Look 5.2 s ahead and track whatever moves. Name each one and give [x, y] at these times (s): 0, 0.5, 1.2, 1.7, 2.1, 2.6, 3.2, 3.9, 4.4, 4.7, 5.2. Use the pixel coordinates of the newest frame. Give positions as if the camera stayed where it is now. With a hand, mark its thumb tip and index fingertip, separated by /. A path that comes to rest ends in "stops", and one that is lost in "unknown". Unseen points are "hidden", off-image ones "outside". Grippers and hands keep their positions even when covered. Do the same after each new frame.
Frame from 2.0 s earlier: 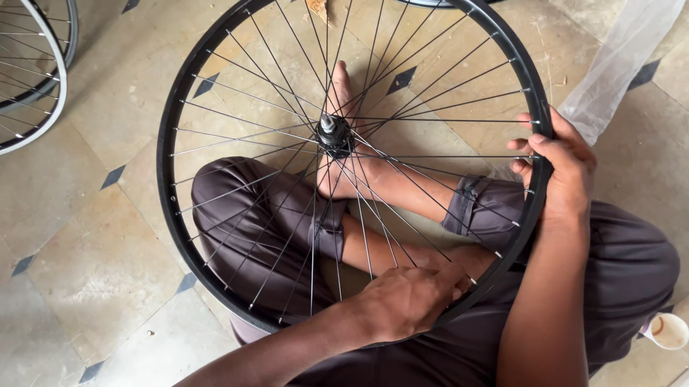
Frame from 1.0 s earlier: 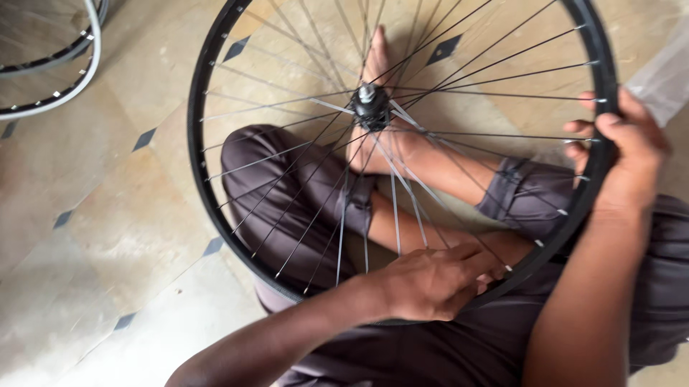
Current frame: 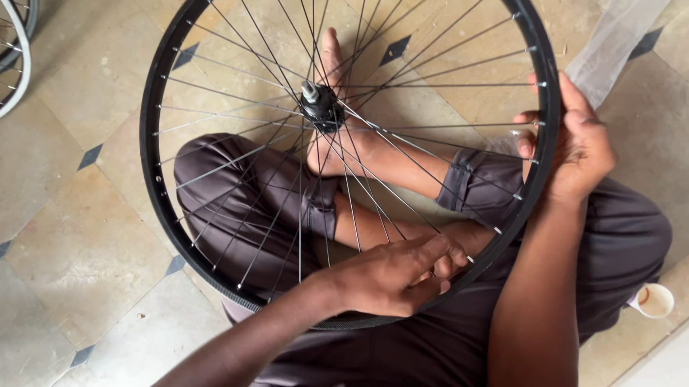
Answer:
left hand: [440, 289]/[449, 268] [433, 277]/[440, 258] [481, 231]/[492, 209] [446, 261]/[459, 266] [445, 266]/[455, 260] [442, 273]/[460, 267] [443, 269]/[463, 257] [458, 270]/[469, 279] [455, 264]/[468, 252] [435, 272]/[450, 270] [441, 269]/[457, 269]
right hand: [586, 116]/[557, 68] [594, 122]/[564, 71] [551, 112]/[551, 72] [533, 120]/[539, 81] [536, 119]/[542, 79] [538, 117]/[542, 78] [551, 120]/[551, 77] [557, 120]/[551, 78] [576, 120]/[556, 79] [579, 108]/[543, 84] [586, 117]/[548, 83]

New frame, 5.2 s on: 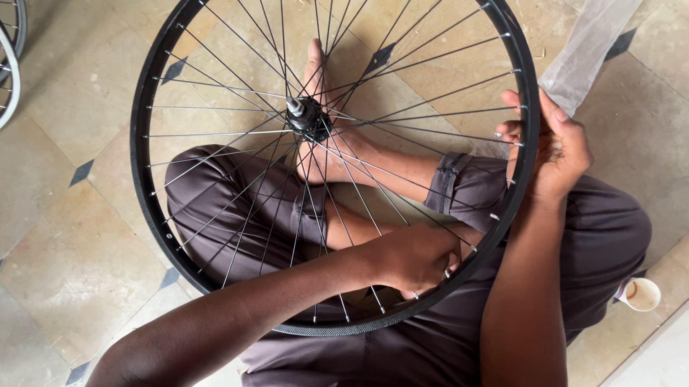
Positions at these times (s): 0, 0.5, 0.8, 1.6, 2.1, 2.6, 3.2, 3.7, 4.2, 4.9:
left hand: [433, 272]/[450, 271] [426, 281]/[446, 270] [439, 269]/[456, 260] [452, 264]/[484, 233] [448, 251]/[465, 232] [437, 263]/[455, 243] [445, 265]/[478, 234] [438, 274]/[438, 264] [441, 279]/[442, 269] [451, 270]/[442, 261]
right hand: [568, 117]/[530, 85] [564, 116]/[528, 85] [546, 115]/[525, 82] [548, 112]/[539, 83] [561, 114]/[537, 81] [580, 118]/[543, 85] [575, 118]/[544, 85] [550, 109]/[532, 89] [556, 113]/[544, 84] [553, 115]/[540, 84]

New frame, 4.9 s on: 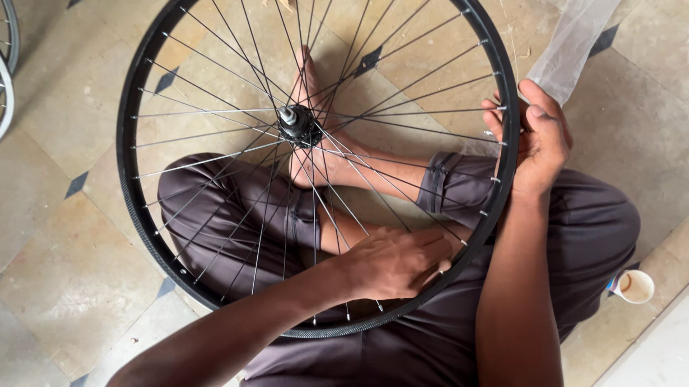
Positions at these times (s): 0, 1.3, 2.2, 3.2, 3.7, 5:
left hand: [447, 269]/[438, 260] [402, 286]/[415, 283] [438, 274]/[447, 283] [426, 260]/[440, 250] [436, 265]/[450, 258] [413, 278]/[417, 274]
right hand: [541, 112]/[528, 82] [548, 104]/[527, 70] [528, 103]/[502, 83] [539, 105]/[507, 78] [551, 112]/[520, 73] [310, 155]/[295, 110]

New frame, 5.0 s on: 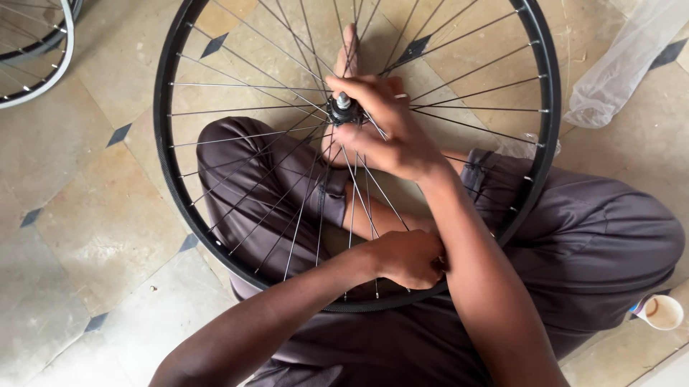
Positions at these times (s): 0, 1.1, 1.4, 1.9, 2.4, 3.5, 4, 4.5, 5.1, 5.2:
black bicycle wheel: [344, 112] [385, 138] [386, 139] [377, 124] [354, 140] [354, 127] [337, 122] [334, 118] [346, 107] [344, 102]
left hand: [426, 274]/[430, 270] [440, 328]/[458, 299] [435, 332]/[451, 303] [427, 316]/[441, 305] [426, 327]/[426, 319] [403, 321]/[406, 318] [421, 319]/[407, 304] [430, 303]/[430, 284] [430, 289]/[426, 285] [433, 284]/[449, 280]
right hand: [346, 132]/[337, 86] [392, 142]/[378, 130] [383, 146]/[375, 130] [378, 116]/[370, 106] [365, 135]/[351, 127] [396, 125]/[385, 104] [559, 102]/[590, 59] [547, 88]/[569, 45] [585, 104]/[565, 93] [599, 131]/[580, 109]

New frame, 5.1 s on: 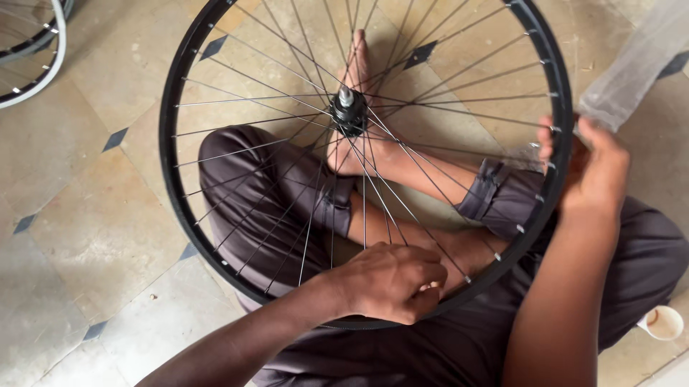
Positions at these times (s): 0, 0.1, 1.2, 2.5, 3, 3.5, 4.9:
black bicycle wheel: [349, 112] [347, 108] [335, 116] [340, 105] [339, 110] stops
left hand: [434, 297]/[429, 293] [438, 294]/[454, 289] [461, 263]/[467, 262] [432, 281]/[440, 265] [428, 277]/[436, 276] [430, 283]/[426, 284] [436, 283]/[430, 290]
right hand: [590, 112]/[570, 99] [604, 140]/[584, 116] [577, 129]/[559, 99] [531, 120]/[552, 85] [534, 119]/[555, 85] stops

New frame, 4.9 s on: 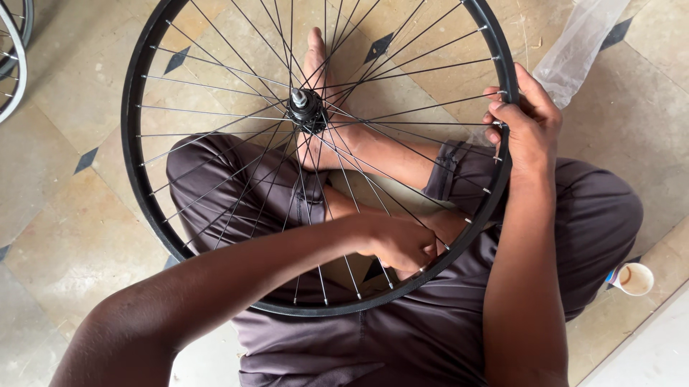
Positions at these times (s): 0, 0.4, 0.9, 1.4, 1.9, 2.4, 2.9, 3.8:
left hand: [422, 270]/[417, 278] [421, 268]/[417, 275] [419, 259]/[425, 266] [417, 271]/[421, 268] [384, 283]/[398, 279] [400, 278]/[415, 272] [425, 261]/[444, 245] [434, 259]/[438, 253]
right hand: [497, 104]/[513, 62] [498, 105]/[514, 62] [499, 107]/[513, 61] [499, 106]/[515, 59] [501, 103]/[516, 59] [527, 102]/[519, 62] [505, 97]/[511, 73] [502, 100]/[508, 74]

